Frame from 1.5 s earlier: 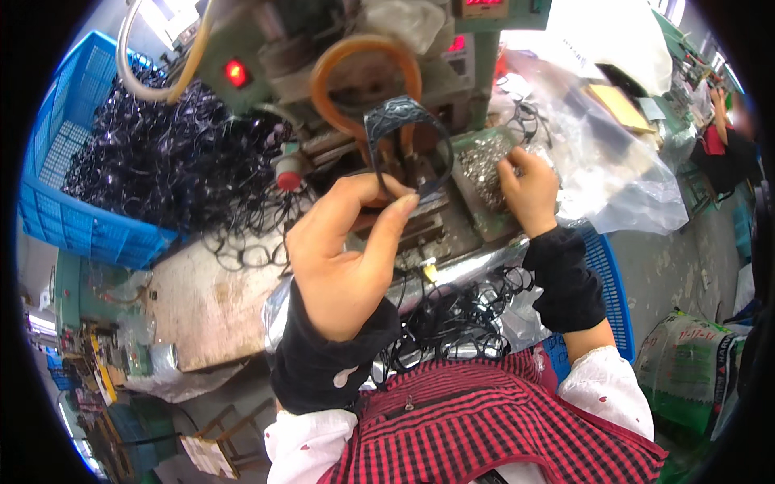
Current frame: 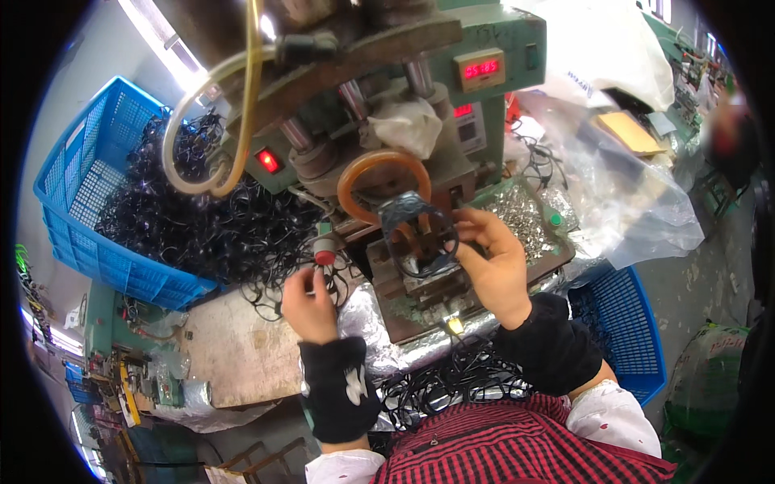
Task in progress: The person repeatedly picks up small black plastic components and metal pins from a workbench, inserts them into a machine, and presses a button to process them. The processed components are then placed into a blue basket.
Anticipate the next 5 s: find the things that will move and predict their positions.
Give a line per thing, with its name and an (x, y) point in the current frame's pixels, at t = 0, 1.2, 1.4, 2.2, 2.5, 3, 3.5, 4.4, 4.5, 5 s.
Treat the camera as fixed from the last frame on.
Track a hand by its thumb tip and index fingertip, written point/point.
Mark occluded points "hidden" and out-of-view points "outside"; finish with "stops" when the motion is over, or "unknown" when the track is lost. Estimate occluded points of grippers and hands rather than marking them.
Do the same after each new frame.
black eyeglass frame: hidden (367, 345) (366, 337) (419, 231) (421, 235) (421, 235) (421, 235) hidden hidden hidden
black eyeglass frame: hidden hidden hidden (317, 324) (317, 324) (323, 311) (265, 277) (388, 243) (416, 234) (454, 213)
left hand: (322, 274)/(314, 273) (341, 332)/(336, 328) (379, 348)/(369, 345) (425, 279)/(413, 262) (414, 316)/(400, 297) (304, 322)/(307, 313) (279, 297)/(274, 292) (396, 283)/(385, 275) (418, 273)/(406, 263) (419, 311)/(404, 286)
right hand: (450, 247)/(454, 215) (523, 237)/(527, 232) (506, 222)/(512, 220) (511, 225)/(514, 220) (508, 212)/(506, 204) (516, 215)/(515, 208) (503, 251)/(500, 234) (502, 239)/(504, 221) (514, 232)/(518, 222) (494, 220)/(494, 209)

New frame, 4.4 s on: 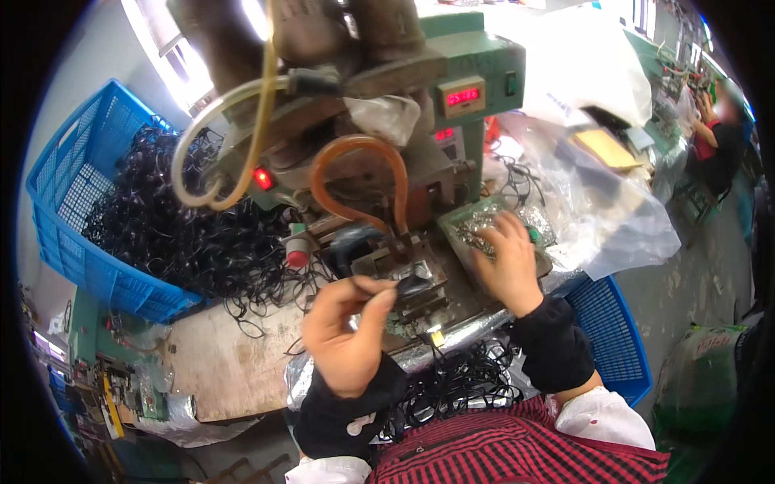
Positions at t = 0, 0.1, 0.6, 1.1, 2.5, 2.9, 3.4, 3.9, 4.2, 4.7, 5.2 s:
black eyeglass frame: (369, 260) (396, 251) (433, 231) (433, 231) hidden hidden hidden hidden hidden hidden hidden
black eyeglass frame: (246, 318) (246, 318) (246, 318) (247, 323) (361, 263) (393, 248) (404, 250) (404, 250) (404, 250) hidden hidden
black eyeglass frame: hidden hidden hidden hidden hidden hidden hidden (289, 306) (280, 290) (265, 250) (394, 247)
left hand: (378, 297)/(368, 289) (398, 287)/(387, 278) (400, 323)/(386, 300) (239, 334)/(241, 320) (365, 295)/(348, 289) (403, 286)/(393, 278) (270, 309)/(267, 305) (296, 316)/(292, 316) (289, 303)/(287, 300) (276, 284)/(267, 278) (400, 285)/(387, 280)
right hand: (479, 255)/(480, 238) (490, 248)/(495, 238) (471, 238)/(471, 227) (492, 228)/(490, 220) (477, 254)/(477, 234) (480, 249)/(480, 239) (487, 234)/(489, 229) (541, 257)/(540, 251) (457, 249)/(453, 241) (410, 267)/(416, 234) (490, 246)/(493, 236)

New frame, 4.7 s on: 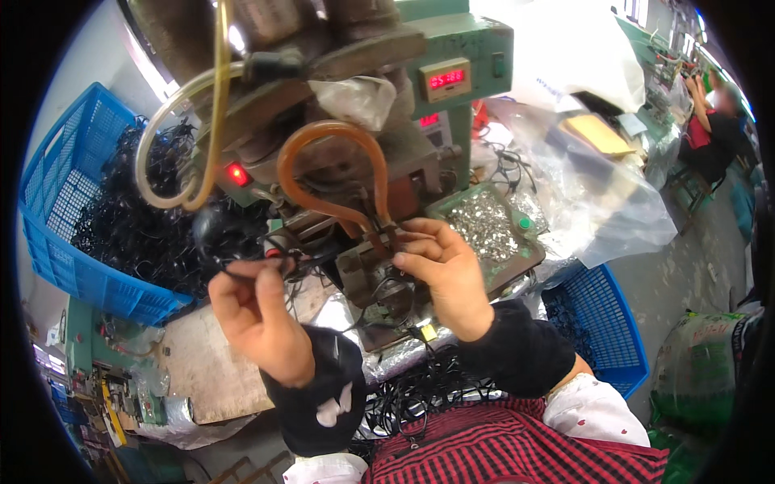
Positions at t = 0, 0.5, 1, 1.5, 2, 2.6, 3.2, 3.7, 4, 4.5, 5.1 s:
black eyeglass frame: (242, 248) (377, 240) (378, 248) (378, 248) (378, 248) hidden hidden hidden hidden hidden hidden
black eyeglass frame: hidden hidden hidden (280, 285) (264, 274) (242, 244) (376, 243) (402, 244) (402, 244) (402, 244) (386, 253)
black eyeglass frame: hidden (267, 339) (267, 339) (267, 339) (267, 339) (267, 339) (267, 339) (267, 339) (260, 342) (268, 297) (262, 290)
left hand: (259, 282)/(249, 276) (388, 279)/(374, 274) (375, 307)/(362, 294) (278, 293)/(283, 284) (261, 291)/(259, 289) (269, 269)/(257, 265) (386, 284)/(376, 273) (367, 313)/(343, 293) (274, 346)/(273, 342) (272, 299)/(269, 296) (278, 303)/(273, 301)
right hand: (398, 259)/(404, 224) (482, 235)/(484, 224) (491, 223)/(495, 218) (486, 230)/(491, 226) (444, 240)/(440, 230) (393, 260)/(399, 225) (483, 231)/(488, 226) (497, 223)/(496, 216) (479, 235)/(480, 225) (500, 249)/(498, 240) (409, 254)/(416, 220)

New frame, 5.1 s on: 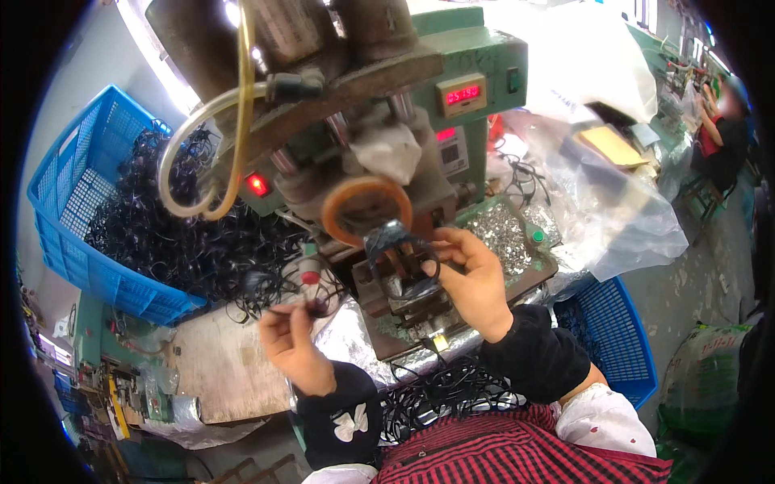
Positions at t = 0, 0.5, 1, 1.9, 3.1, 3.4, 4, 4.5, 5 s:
black eyeglass frame: (279, 296) (376, 267) (434, 237) (425, 253) hidden hidden hidden hidden hidden
black eyeglass frame: hidden (305, 317) (305, 317) (307, 323) (395, 254) (402, 249) (434, 249) (434, 249) (416, 257)
black eyeglass frame: hidden hidden hidden hidden hidden hidden (239, 285) (242, 300) (280, 298)
left hand: (294, 309)/(289, 307) (387, 307)/(371, 297) (418, 292)/(409, 280) (303, 322)/(290, 306) (404, 294)/(392, 284) (412, 293)/(400, 287) (245, 294)/(243, 293) (254, 308)/(253, 312) (288, 311)/(284, 304)
right hand: (426, 265)/(433, 232) (495, 256)/(498, 241) (502, 231)/(505, 227) (520, 275)/(518, 262) (498, 249)/(504, 243) (483, 251)/(481, 241) (491, 231)/(489, 223) (528, 268)/(524, 259) (431, 264)/(435, 229)

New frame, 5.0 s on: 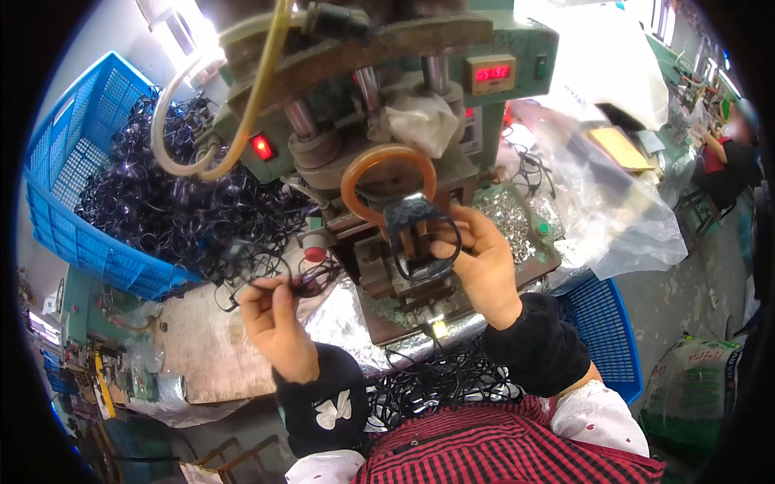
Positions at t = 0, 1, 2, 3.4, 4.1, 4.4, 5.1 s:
black eyeglass frame: (272, 275) (403, 229) (440, 228) hidden hidden hidden hidden
black eyeglass frame: hidden hidden (242, 301) (411, 233) (428, 233) (428, 233) (409, 233)
black eyeglass frame: hidden hidden hidden hidden hidden (232, 251) (271, 271)
left hand: (282, 289)/(278, 281) (412, 280)/(406, 264) (234, 295)/(241, 294) (414, 269)/(403, 260) (296, 287)/(302, 285) (233, 260)/(232, 254) (275, 287)/(268, 279)
right hand: (436, 247)/(442, 211) (478, 220)/(478, 214) (552, 260)/(549, 250) (495, 236)/(500, 227) (499, 225)/(496, 216) (546, 247)/(547, 240) (432, 250)/(439, 213)

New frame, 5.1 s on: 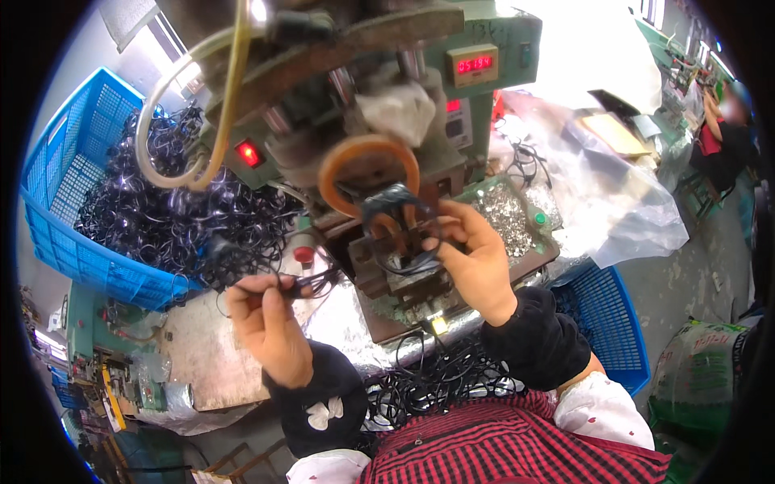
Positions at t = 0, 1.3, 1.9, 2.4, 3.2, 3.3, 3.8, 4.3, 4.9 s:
black eyeglass frame: (266, 275) (409, 233) (409, 233) (408, 234) hidden hidden hidden hidden hidden
black eyeglass frame: hidden hidden hidden hidden hidden (258, 245) (384, 243) (394, 229) (429, 227)
left hand: (272, 291)/(265, 283) (266, 323)/(261, 316) (305, 272)/(309, 283) (286, 295)/(279, 287) (249, 256)/(259, 224) (245, 261)/(249, 231) (387, 291)/(368, 279) (397, 267)/(382, 260) (264, 312)/(260, 310)
right hand: (427, 246)/(432, 209) (509, 225)/(505, 221) (519, 241)/(515, 232) (430, 244)/(434, 215) (489, 204)/(495, 190) (487, 213)/(493, 201) (500, 213)/(502, 208) (504, 209)/(504, 202) (523, 216)/(521, 206)

